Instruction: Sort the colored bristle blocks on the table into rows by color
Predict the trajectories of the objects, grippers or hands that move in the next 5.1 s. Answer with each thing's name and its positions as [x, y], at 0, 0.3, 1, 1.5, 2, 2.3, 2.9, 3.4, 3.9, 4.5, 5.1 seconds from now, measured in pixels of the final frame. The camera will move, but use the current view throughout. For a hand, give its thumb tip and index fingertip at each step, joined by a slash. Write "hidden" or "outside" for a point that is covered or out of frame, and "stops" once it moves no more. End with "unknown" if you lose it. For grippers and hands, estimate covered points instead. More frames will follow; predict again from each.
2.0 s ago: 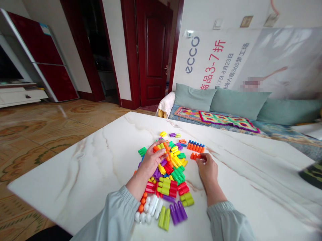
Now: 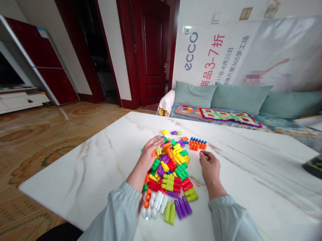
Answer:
lime three-prong block: [169, 183] [169, 183] [169, 183] [169, 183] [169, 182] [169, 182] [168, 158] [157, 144] [160, 145] [169, 158] [169, 158]
red three-prong block: [177, 185] [177, 185] [177, 185] [177, 185] [177, 185] [177, 186] [177, 156] [200, 150] [178, 158] [167, 171] [167, 171]
left hand: [160, 146]/[160, 137] [157, 143]/[161, 137] [160, 144]/[160, 142] [170, 165]/[173, 159] [173, 191]/[182, 174] [169, 195]/[179, 179] [174, 162]/[172, 162] [162, 146]/[160, 147] [163, 149]/[162, 141] [159, 142]/[163, 140] [175, 163]/[175, 155]
right hand: [201, 152]/[200, 153] [201, 153]/[200, 153] [198, 153]/[197, 153] [198, 153]/[197, 154] [198, 153]/[197, 154] [198, 153]/[196, 155] [176, 160]/[176, 154] [201, 151]/[202, 149] [181, 158]/[180, 153] [194, 151]/[190, 153] [191, 152]/[188, 154]

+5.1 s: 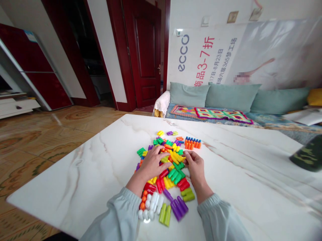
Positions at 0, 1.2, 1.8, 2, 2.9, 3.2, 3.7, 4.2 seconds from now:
orange three-prong block: hidden [184, 149] [199, 149] [198, 149] stops
left hand: [170, 163]/[170, 155] [167, 156]/[170, 155] [162, 151]/[166, 151] [163, 152]/[166, 151] [144, 169]/[148, 158] [147, 163]/[151, 154] [156, 154]/[164, 145] [155, 145]/[156, 144]
right hand: [185, 151]/[183, 154] [186, 153]/[189, 147] [198, 150]/[201, 149] [197, 149]/[201, 147] [199, 152]/[199, 153] [198, 153]/[198, 153] [197, 152]/[196, 154] [166, 166]/[161, 154]

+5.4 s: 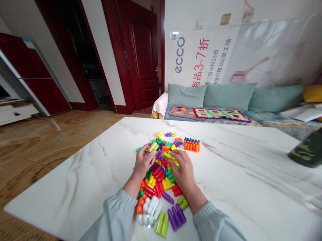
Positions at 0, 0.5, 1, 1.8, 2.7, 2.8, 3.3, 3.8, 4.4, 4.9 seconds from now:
lime three-prong block: [169, 156] [187, 147] [193, 154] [188, 151] stops
lime three-prong block: [152, 147] [153, 148] [154, 150] [158, 151] [160, 151] [160, 152] [160, 153] [169, 159] [170, 161] [201, 154]
left hand: [156, 150]/[150, 155] [153, 150]/[156, 150] [157, 154]/[157, 156] [158, 150]/[155, 150] [159, 151]/[156, 151] [159, 150]/[156, 151] [161, 151]/[158, 151] [166, 160]/[167, 157] [168, 164]/[168, 160] [168, 162]/[168, 160]
right hand: [172, 159]/[169, 154] [188, 152]/[190, 147] [194, 153]/[195, 151] [192, 152]/[193, 151] unknown

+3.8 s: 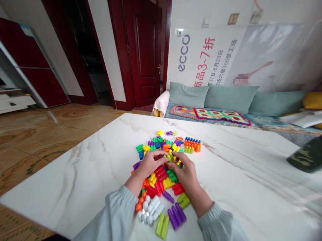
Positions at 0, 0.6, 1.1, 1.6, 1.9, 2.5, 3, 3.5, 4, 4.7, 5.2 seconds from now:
lime three-prong block: [170, 157] [171, 160] [202, 154] [198, 152] stops
lime block: [184, 200] [184, 200] [184, 200] [184, 200] [184, 200] [184, 200] [184, 201] [188, 199] [189, 173] [179, 176] [179, 176]
left hand: [167, 158]/[168, 155] [169, 162]/[169, 158] [168, 161]/[168, 158] [169, 160]/[169, 158] [168, 161]/[169, 158] [168, 161]/[169, 159] [168, 161]/[168, 159] [166, 157]/[167, 157] [149, 144]/[149, 143] [156, 138]/[157, 135] [175, 139]/[178, 135]
right hand: [170, 162]/[172, 154] [171, 164]/[173, 157] [201, 155]/[204, 152] [198, 155]/[200, 151] [199, 155]/[200, 150] [201, 152]/[203, 151] [197, 206]/[179, 204] [194, 201]/[183, 202] [183, 174]/[185, 169] [180, 159]/[180, 168] [181, 159]/[180, 168]

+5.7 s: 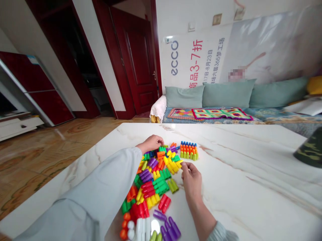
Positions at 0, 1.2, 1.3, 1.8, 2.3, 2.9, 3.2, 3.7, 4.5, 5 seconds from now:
lime block: [173, 185] [173, 185] [173, 185] [173, 185] [173, 185] [173, 185] [173, 185] [173, 185] [172, 184] [197, 153]
lime two-prong block: hidden [171, 145] [174, 158] [165, 172] [180, 161] [184, 163] [184, 159] [184, 158] [181, 158] [181, 158]
purple two-prong block: hidden [166, 145] [167, 156] [157, 170] [149, 167] [149, 168] [150, 168] [151, 169] [142, 169] [143, 169]
left hand: [158, 143]/[163, 145] [169, 148]/[173, 147] [171, 157]/[176, 155] [165, 175]/[167, 170] [158, 166]/[159, 166] [158, 166]/[159, 167] [158, 166]/[160, 167] [159, 168]/[161, 169] [142, 154]/[153, 153] [143, 155]/[154, 155]
right hand: [183, 162]/[180, 167] [177, 162]/[178, 160] [175, 163]/[177, 156] [167, 170]/[167, 165] [181, 164]/[181, 161] [183, 162]/[184, 160] [185, 161]/[185, 158] [184, 160]/[184, 157] [174, 188]/[175, 180] [194, 154]/[196, 153]

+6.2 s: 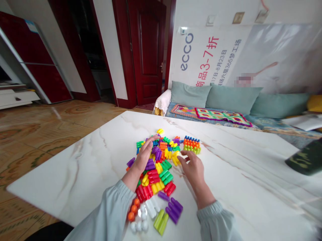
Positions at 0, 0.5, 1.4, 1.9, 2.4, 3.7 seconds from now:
yellow block: hidden hidden hidden [162, 159] [161, 163] [168, 156]
white block cluster: [147, 212] [147, 212] [152, 168] [149, 177] [149, 177] hidden
left hand: [152, 141]/[158, 137] [154, 190]/[157, 170] [157, 159]/[160, 153] [151, 151]/[152, 144] [156, 159]/[159, 157] [163, 161]/[165, 154]
right hand: [181, 156]/[181, 154] [177, 157]/[177, 158] [170, 160]/[171, 161] [164, 167]/[161, 156] [166, 168]/[160, 159] [169, 157]/[170, 156]

